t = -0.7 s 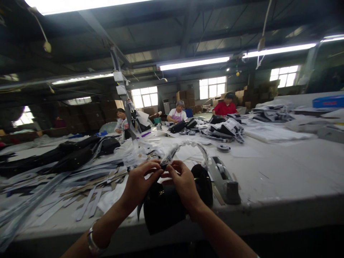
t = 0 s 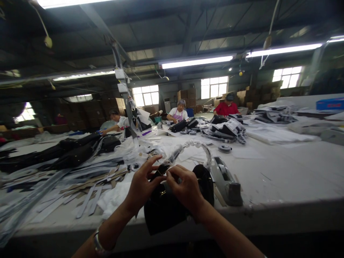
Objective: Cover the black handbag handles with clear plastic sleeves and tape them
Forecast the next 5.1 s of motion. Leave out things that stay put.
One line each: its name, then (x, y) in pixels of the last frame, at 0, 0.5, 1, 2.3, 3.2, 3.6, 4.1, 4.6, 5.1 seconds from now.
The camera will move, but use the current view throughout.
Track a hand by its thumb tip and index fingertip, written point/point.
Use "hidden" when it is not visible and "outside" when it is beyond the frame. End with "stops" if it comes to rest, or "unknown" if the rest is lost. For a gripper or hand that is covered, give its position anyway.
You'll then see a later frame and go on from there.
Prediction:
black handbag with plastic-sleeved handle: (177, 201) (175, 202) (175, 200) (154, 205) (151, 206) (155, 206) (158, 205) (159, 204) (161, 206)
left hand: (166, 175)/(162, 158) (166, 176)/(162, 159) (167, 175)/(162, 167) (138, 194)/(138, 189) (162, 175)/(161, 166) (146, 186)/(146, 180) (149, 188)/(147, 180) (149, 188)/(148, 181) (150, 190)/(149, 182)
right hand: (170, 172)/(169, 179) (167, 168)/(167, 177) (169, 159)/(168, 159) (140, 189)/(135, 186) (130, 145)/(133, 149) (146, 128)/(146, 133) (145, 165)/(159, 170) (151, 170)/(163, 175) (146, 179)/(158, 182)

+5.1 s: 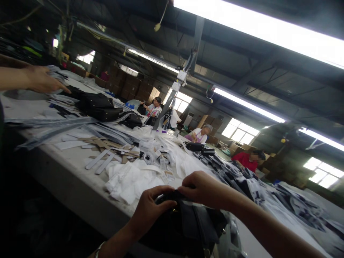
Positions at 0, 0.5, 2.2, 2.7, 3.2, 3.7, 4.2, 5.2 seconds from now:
black handbag with plastic-sleeved handle: (185, 229) (184, 230) (187, 207) (204, 221) (194, 217) (191, 220) (190, 226) (188, 231)
right hand: (182, 190)/(191, 201) (180, 195)/(187, 204) (198, 196)/(194, 192) (196, 202)/(193, 184) (200, 194)/(194, 187) (168, 206)/(169, 204) (175, 215)/(177, 211) (176, 218)/(178, 222)

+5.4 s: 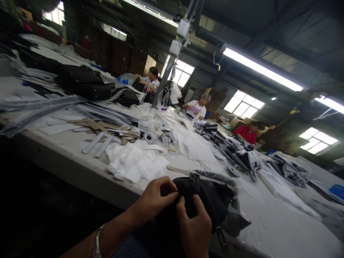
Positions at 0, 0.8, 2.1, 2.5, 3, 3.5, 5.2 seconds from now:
black handbag with plastic-sleeved handle: (196, 208) (198, 207) (211, 213) (221, 219) (219, 225) (221, 230) (201, 205)
left hand: (179, 194)/(177, 193) (179, 194)/(179, 194) (207, 181)/(204, 177) (226, 186)/(216, 171) (219, 194)/(211, 179) (227, 194)/(224, 184) (174, 209)/(173, 197)
right hand: (182, 196)/(184, 198) (182, 199)/(183, 201) (183, 220)/(185, 195) (251, 194)/(225, 183) (222, 193)/(215, 178) (259, 188)/(243, 168) unknown

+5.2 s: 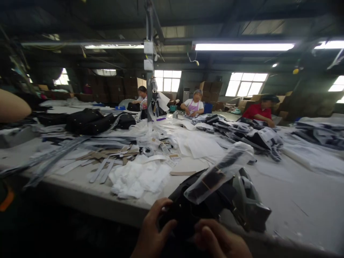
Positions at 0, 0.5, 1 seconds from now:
black handbag with plastic-sleeved handle: (200, 204) (201, 197) (201, 192)
left hand: (172, 215)/(171, 202) (164, 187)/(166, 184) (161, 178)/(161, 174)

